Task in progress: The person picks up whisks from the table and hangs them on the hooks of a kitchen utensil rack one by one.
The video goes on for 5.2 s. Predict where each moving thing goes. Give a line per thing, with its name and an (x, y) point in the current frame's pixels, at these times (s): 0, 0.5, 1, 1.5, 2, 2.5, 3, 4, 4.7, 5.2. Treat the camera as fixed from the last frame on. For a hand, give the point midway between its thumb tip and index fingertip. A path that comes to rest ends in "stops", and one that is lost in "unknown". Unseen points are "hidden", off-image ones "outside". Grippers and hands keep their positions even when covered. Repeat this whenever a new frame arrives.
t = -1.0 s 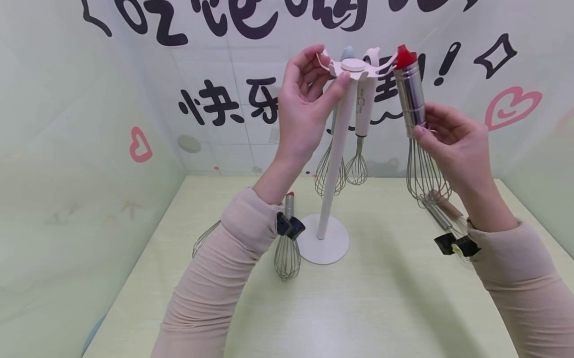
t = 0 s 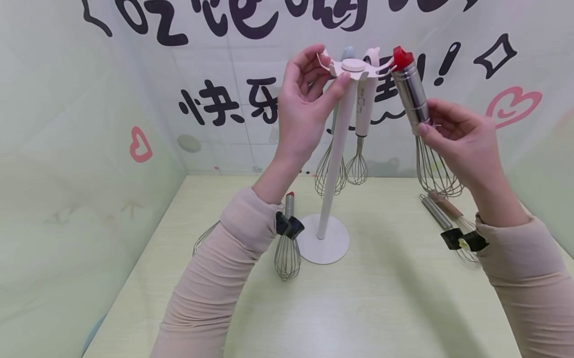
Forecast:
large steel whisk with red cap: (420, 120) (426, 117) (422, 120) (403, 126) (394, 129) (384, 131) (376, 133) (365, 132) stops
right hand: (412, 117) (416, 115) (411, 120) (393, 128) (386, 131) (376, 134) (367, 136) (365, 140) (375, 144) (394, 151)

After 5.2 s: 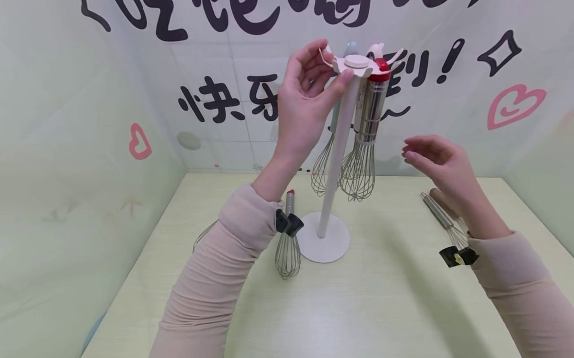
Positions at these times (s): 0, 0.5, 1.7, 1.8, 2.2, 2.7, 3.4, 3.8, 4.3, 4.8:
right hand: (396, 150) (413, 158) (436, 175) (437, 177) (438, 184) (441, 193) (441, 204) (438, 208) (437, 212) (434, 216)

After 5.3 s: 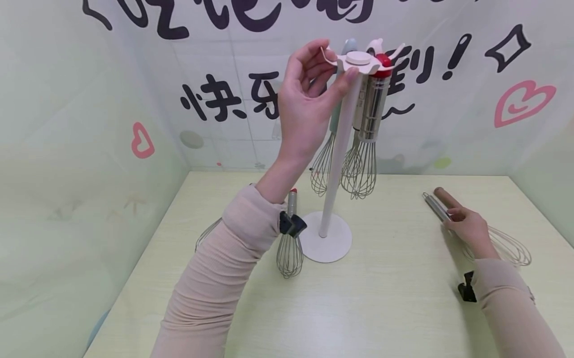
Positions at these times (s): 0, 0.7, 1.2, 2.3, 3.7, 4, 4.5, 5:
slim steel whisk with hanging loop: (448, 222) (446, 222) (448, 210) (441, 181) (423, 163) (422, 159) (421, 152) (416, 147)
right hand: (437, 218) (436, 218) (437, 207) (429, 177) (411, 158) (411, 155) (410, 149) (407, 145)

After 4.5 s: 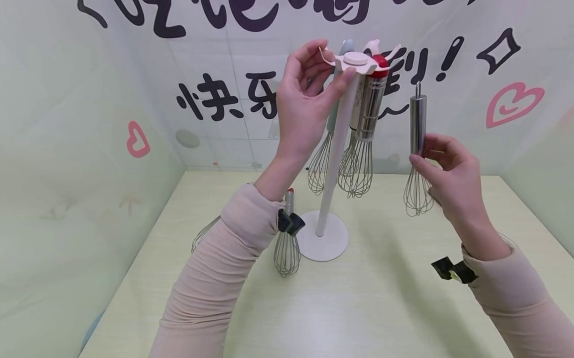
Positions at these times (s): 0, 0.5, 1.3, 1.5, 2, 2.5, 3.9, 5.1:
slim steel whisk with hanging loop: (417, 150) (413, 146) (406, 139) (405, 138) (402, 137) (399, 137) (379, 143) (372, 146)
right hand: (406, 149) (403, 145) (395, 139) (394, 137) (391, 136) (388, 135) (368, 143) (359, 148)

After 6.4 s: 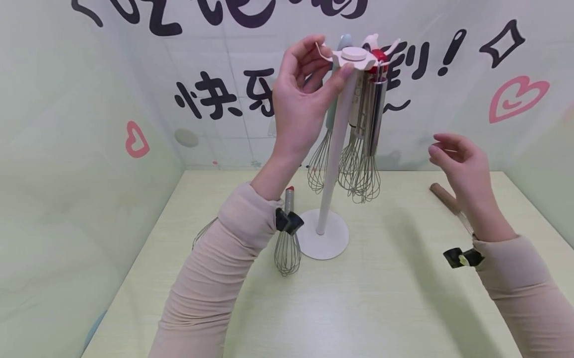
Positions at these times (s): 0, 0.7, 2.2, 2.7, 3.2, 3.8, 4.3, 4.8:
right hand: (422, 143) (449, 165) (457, 200) (452, 203) (450, 206) (443, 207) stops

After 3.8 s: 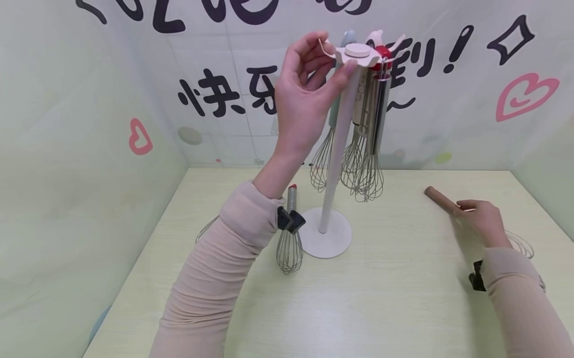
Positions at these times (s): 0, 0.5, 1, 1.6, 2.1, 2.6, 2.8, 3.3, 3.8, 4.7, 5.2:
wooden-handled whisk: (458, 212) (456, 213) (457, 211) (458, 197) (456, 185) (441, 172) (438, 169) (432, 162) (430, 157) (439, 143) (430, 140)
right hand: (447, 207) (445, 210) (446, 208) (444, 192) (441, 177) (430, 165) (427, 161) (419, 154) (418, 148) (428, 134) (418, 130)

